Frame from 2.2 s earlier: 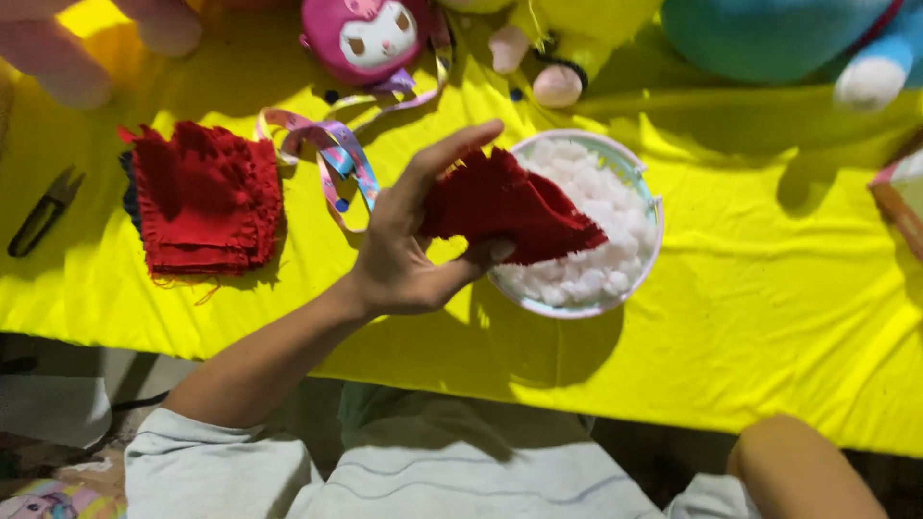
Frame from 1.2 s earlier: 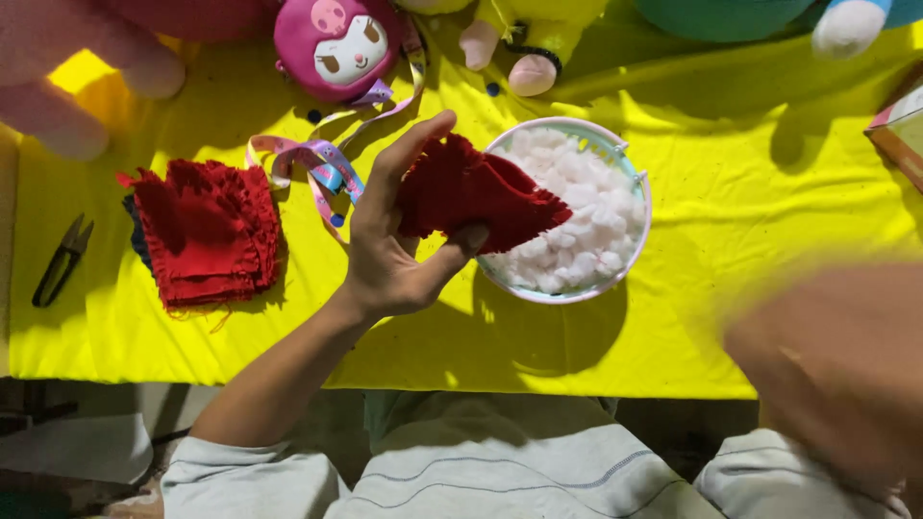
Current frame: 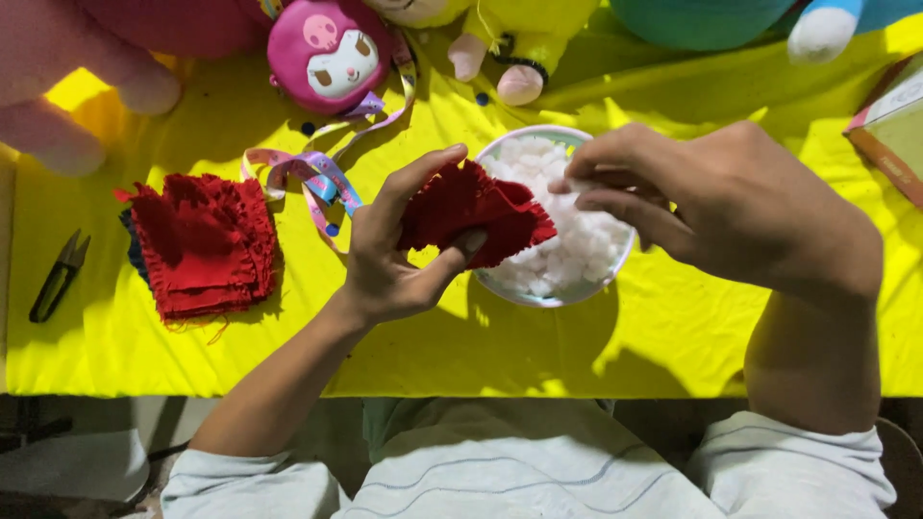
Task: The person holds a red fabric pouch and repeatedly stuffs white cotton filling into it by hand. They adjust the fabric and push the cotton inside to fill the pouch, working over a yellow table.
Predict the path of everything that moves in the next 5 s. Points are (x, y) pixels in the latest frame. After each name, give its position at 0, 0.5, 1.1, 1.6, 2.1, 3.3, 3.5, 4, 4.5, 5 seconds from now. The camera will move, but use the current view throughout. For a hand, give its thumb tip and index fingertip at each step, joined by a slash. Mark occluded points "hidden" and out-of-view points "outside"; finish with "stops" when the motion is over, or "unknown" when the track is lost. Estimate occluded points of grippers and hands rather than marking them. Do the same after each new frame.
red fabric pouch: (472, 215) (476, 222) (479, 238) (482, 236) (470, 237) (479, 257) (482, 244) (520, 217) (520, 229) (512, 212)
left hand: (472, 238)/(451, 160) (479, 244)/(453, 170) (483, 252)/(470, 186) (487, 254)/(472, 192) (483, 247)/(460, 187) (487, 261)/(474, 219) (479, 262)/(456, 187) (483, 245)/(475, 200) (486, 251)/(482, 197) (489, 245)/(470, 188)
right hand: (591, 214)/(581, 181) (558, 212)/(536, 184) (596, 236)/(514, 229) (536, 213)/(545, 197) (548, 247)/(502, 205) (494, 292)/(437, 185) (540, 254)/(479, 156) (548, 244)/(511, 131) (550, 249)/(499, 152) (554, 235)/(509, 171)

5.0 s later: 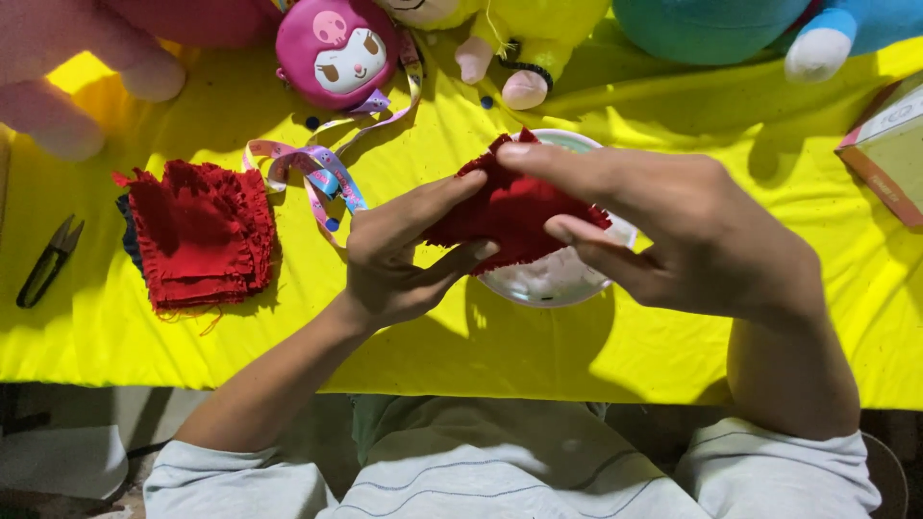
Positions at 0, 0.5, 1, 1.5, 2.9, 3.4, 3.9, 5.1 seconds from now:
red fabric pouch: (516, 206) (514, 206) (504, 210) (498, 214) (482, 221) (478, 231) (492, 218) (490, 219)
left hand: (491, 240)/(475, 182) (502, 259)/(478, 179) (495, 261)/(476, 178) (500, 272)/(465, 167) (502, 273)/(483, 178) (503, 274)/(488, 189) (492, 256)/(474, 181) (492, 259)/(481, 195)
right hand: (558, 229)/(516, 163) (552, 239)/(511, 180) (543, 255)/(500, 210) (558, 271)/(501, 222) (531, 264)/(476, 237) (554, 256)/(467, 241) (558, 241)/(489, 206) (549, 251)/(492, 206)

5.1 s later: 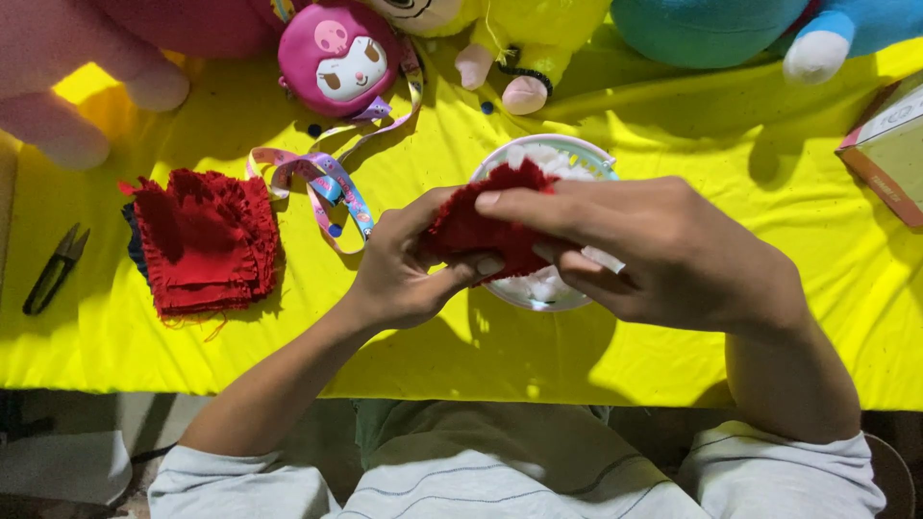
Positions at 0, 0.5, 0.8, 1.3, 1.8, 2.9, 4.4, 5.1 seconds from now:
red fabric pouch: (493, 223) (498, 224) (476, 245) (472, 226) (455, 222) (467, 262) (476, 274) (492, 282)
left hand: (495, 264)/(484, 200) (489, 256)/(487, 203) (506, 287)/(487, 208) (498, 261)/(483, 194) (467, 243)/(457, 197) (491, 282)/(488, 232) (507, 296)/(506, 244) (510, 302)/(510, 253)
right hand: (552, 255)/(495, 211) (553, 254)/(502, 209) (531, 274)/(485, 227) (595, 184)/(574, 147) (569, 235)/(571, 216) (531, 261)/(518, 244) (520, 307)/(519, 283) (527, 325)/(529, 298)

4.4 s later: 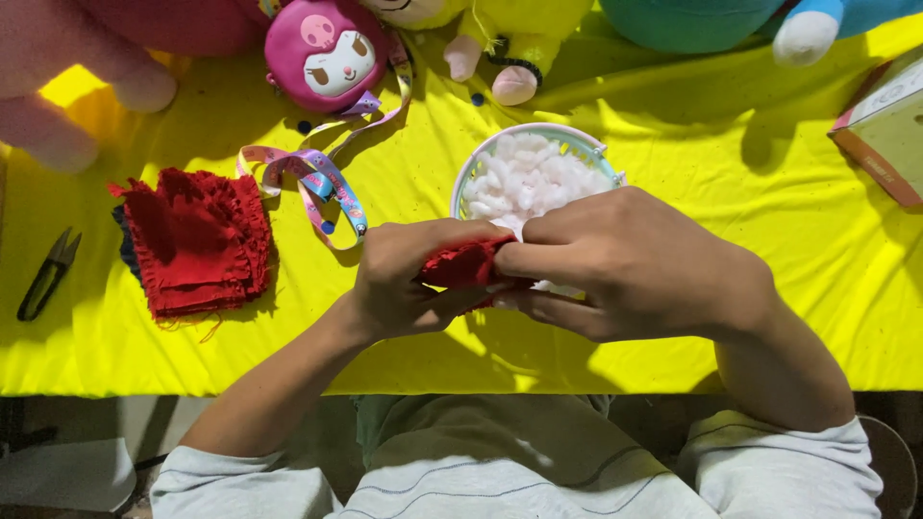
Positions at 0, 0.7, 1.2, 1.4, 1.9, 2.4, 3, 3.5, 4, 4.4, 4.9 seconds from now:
red fabric pouch: (466, 265) (482, 272) (481, 269) (488, 270) (462, 238) (475, 249) (491, 272) (513, 296) (509, 296) (565, 244) (564, 255)
white cotton tuft: hidden hidden hidden hidden hidden (575, 223) (563, 253) hidden hidden hidden hidden
left hand: (497, 287)/(495, 234) (501, 293)/(499, 244) (503, 289)/(501, 242) (507, 288)/(508, 243) (473, 233)/(469, 202) (487, 248)/(485, 214) (511, 284)/(505, 235) (515, 297)/(526, 263) (532, 313)/(532, 269) (514, 276)/(516, 224) (517, 274)/(541, 246)
right hand: (511, 297)/(508, 272) (517, 315)/(520, 288) (516, 311)/(545, 289) (522, 311)/(543, 289) (569, 240)/(557, 214) (580, 221)/(578, 214) (562, 262)/(580, 237) (538, 338)/(549, 295) (532, 323)/(533, 287) (587, 244)/(593, 235) (556, 289)/(553, 248)

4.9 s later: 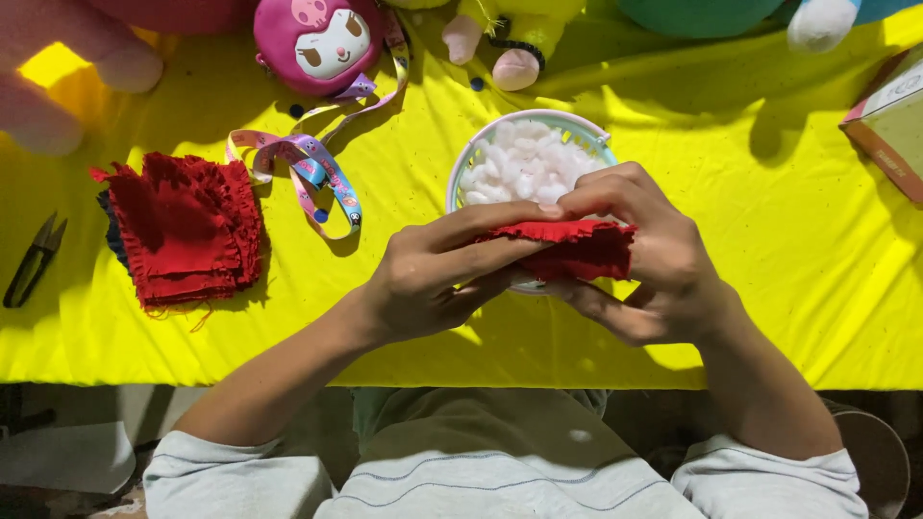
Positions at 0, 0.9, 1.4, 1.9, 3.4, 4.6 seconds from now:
red fabric pouch: (565, 249) (558, 249) (564, 252) (550, 247) (474, 228) (493, 260)
left hand: (516, 268)/(542, 240) (510, 260)/(538, 220) (517, 262)/(542, 217) (511, 259)/(524, 208) (497, 255)/(469, 183) (508, 269)/(510, 216)
right hand: (557, 285)/(554, 242) (545, 301)/(547, 255) (550, 306)/(568, 249) (562, 324)/(570, 261) (560, 234)/(555, 210) (560, 253)/(572, 239)

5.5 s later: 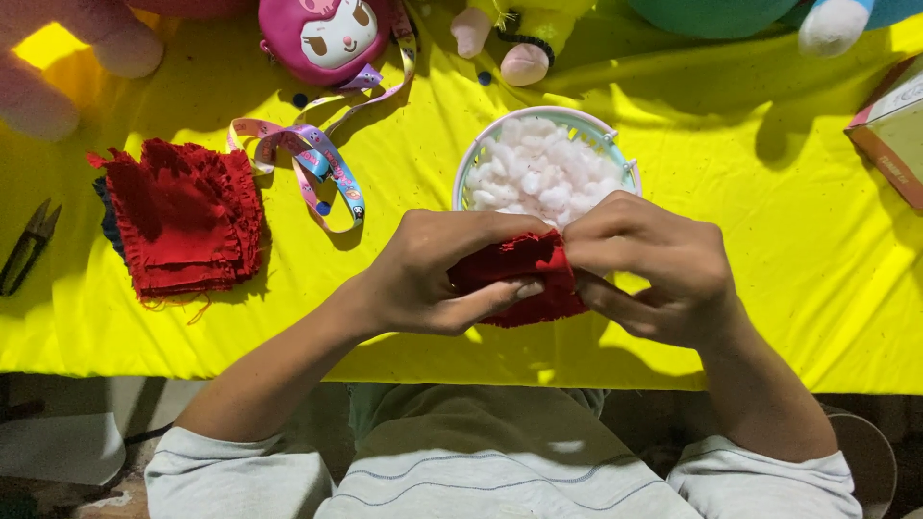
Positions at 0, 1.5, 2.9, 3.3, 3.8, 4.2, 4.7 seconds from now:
red fabric pouch: (519, 277) (556, 239) (572, 264) (574, 261) (497, 196) (488, 185) (491, 212)
left hand: (530, 284)/(541, 233) (513, 259)/(545, 240) (535, 287)/(570, 259) (537, 287)/(569, 258) (509, 248)/(456, 129) (491, 220)/(450, 111) (485, 235)/(479, 146)
right hand: (576, 283)/(561, 260) (571, 274)/(576, 239) (564, 303)/(566, 282) (563, 301)/(561, 274) (608, 232)/(594, 199) (551, 249)/(559, 220) (590, 229)/(594, 218)

